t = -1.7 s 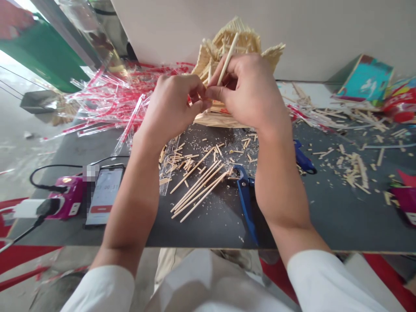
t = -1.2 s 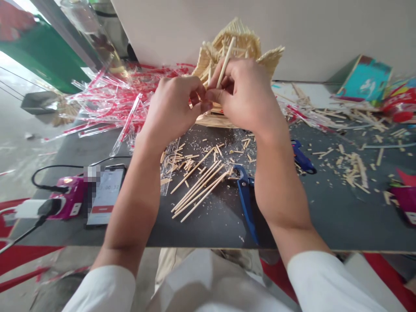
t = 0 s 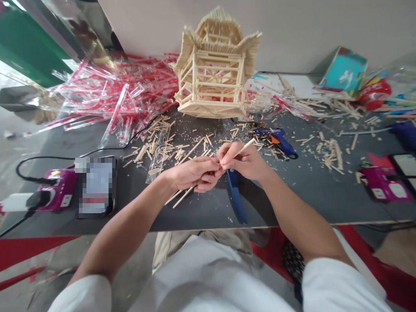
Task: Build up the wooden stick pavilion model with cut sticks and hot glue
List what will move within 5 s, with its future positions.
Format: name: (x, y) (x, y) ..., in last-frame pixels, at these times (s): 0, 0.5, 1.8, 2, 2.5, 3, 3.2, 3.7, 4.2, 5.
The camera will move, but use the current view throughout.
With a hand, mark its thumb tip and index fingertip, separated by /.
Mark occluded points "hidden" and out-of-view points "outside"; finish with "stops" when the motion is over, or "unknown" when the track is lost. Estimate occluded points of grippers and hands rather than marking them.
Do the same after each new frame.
blue-handled cutters: (235, 192) (235, 192) (237, 181) (237, 177) (241, 176) (239, 176) (236, 173) (233, 172) stops
thin wooden stick: (239, 152) (237, 154) (237, 146) (235, 144) (233, 140) (231, 140) (238, 148) stops
left hand: (225, 164)/(216, 174) (223, 160)/(215, 170) (214, 159)/(215, 157) (214, 157)/(215, 156) (209, 158)/(213, 158) (208, 159)/(211, 157) (209, 163)/(213, 162) stops
right hand: (222, 169)/(227, 165) (221, 167)/(225, 164) (239, 195)/(250, 172) (247, 192)/(251, 172) (245, 187)/(238, 181) (242, 186)/(234, 180) (241, 184)/(232, 178) (237, 184)/(229, 176) (236, 185)/(228, 177) (234, 181)/(233, 194)

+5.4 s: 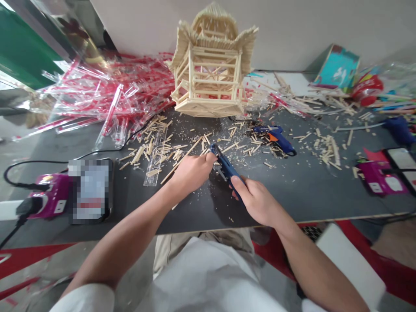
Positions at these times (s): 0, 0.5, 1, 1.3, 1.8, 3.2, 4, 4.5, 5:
blue-handled cutters: (228, 170) (232, 176) (233, 178) (232, 176) (231, 175) (236, 180) (232, 189) stops
thin wooden stick: (229, 148) (232, 154) (231, 156) (231, 154) (231, 152) (213, 123) (212, 122) (213, 132) (216, 145)
left hand: (205, 165)/(208, 163) (205, 175)/(211, 172) (207, 178)/(210, 178) (207, 177)/(211, 175) (209, 174)/(211, 175) (198, 142)/(203, 135) (198, 142)/(201, 141) (199, 141)/(203, 142) (204, 146)/(206, 147)
right hand: (233, 176)/(235, 195) (238, 183)/(242, 201) (239, 187)/(243, 201) (238, 186)/(244, 201) (237, 184)/(242, 199) (238, 190)/(251, 170) (221, 125)/(222, 127) (224, 134)/(223, 134) (225, 145)/(225, 147)

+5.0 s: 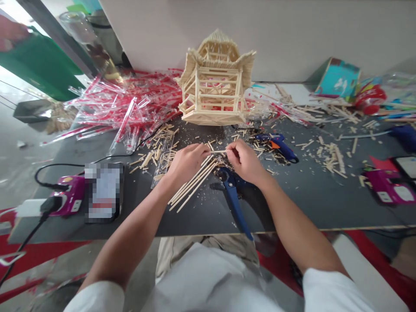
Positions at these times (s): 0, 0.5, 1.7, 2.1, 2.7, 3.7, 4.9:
left hand: (208, 153)/(210, 153) (220, 159)/(218, 162) (216, 156)/(217, 162) (216, 155)/(217, 162) (217, 158)/(218, 162) (217, 158)/(218, 164) (219, 157)/(217, 166)

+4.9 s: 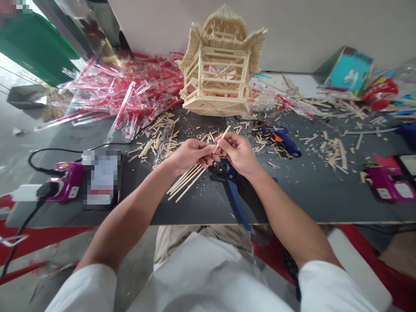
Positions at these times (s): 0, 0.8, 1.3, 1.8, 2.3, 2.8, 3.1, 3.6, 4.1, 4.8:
blue-handled cutters: (234, 188) (234, 188) (234, 188) (234, 188) (234, 188) (239, 183) (244, 172) (231, 163) (227, 158) (226, 157)
thin wooden stick: (222, 139) (224, 137) (225, 137) (225, 136) (221, 134) (223, 134) (222, 134) (229, 142) (228, 140) (228, 133)
left hand: (220, 147)/(218, 156) (216, 144)/(214, 155) (220, 147)/(218, 156) (220, 147)/(217, 157) (213, 144)/(212, 154) (213, 145)/(213, 154) (212, 144)/(212, 156) (214, 149)/(211, 161) (211, 149)/(209, 160) (210, 150)/(210, 157)
right hand: (218, 142)/(218, 142) (215, 142)/(215, 148) (218, 140)/(218, 146) (215, 142)/(216, 146) (236, 163)/(239, 151) (247, 197)/(249, 176) (246, 182)/(247, 188) (231, 171)/(231, 174) (228, 165)/(233, 183) (231, 166)/(236, 178)

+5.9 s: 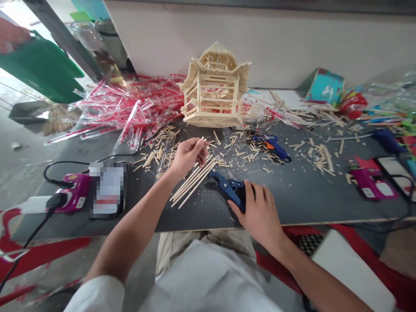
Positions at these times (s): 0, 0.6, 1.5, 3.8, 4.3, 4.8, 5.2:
blue hot glue gun with orange trigger: (273, 146) (273, 146) (273, 146) (334, 24) (240, 80) (234, 89) (236, 90)
left hand: (208, 139)/(208, 148) (216, 151)/(214, 158) (221, 155)/(217, 165) (206, 140)/(205, 150) stops
right hand: (231, 201)/(246, 182) (210, 150)/(209, 146) (232, 142)/(229, 143) (284, 66)/(327, 35) (227, 105)/(247, 87) (227, 109)/(240, 90) (227, 108)/(239, 94)

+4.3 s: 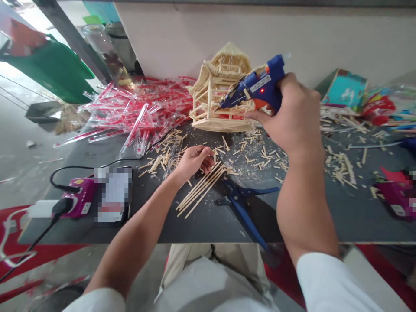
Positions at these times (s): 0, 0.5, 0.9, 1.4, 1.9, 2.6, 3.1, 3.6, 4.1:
blue hot glue gun with orange trigger: (260, 85) (252, 94) (253, 95) (253, 94) (254, 95) (254, 96) (256, 93) stops
right hand: (241, 111)/(265, 91) (240, 115)/(256, 94) (241, 114)/(253, 98) (247, 113)/(252, 100) (250, 113)/(253, 101) (250, 114)/(252, 103) (249, 113)/(253, 100) (249, 110)/(254, 87) (250, 109)/(254, 87)

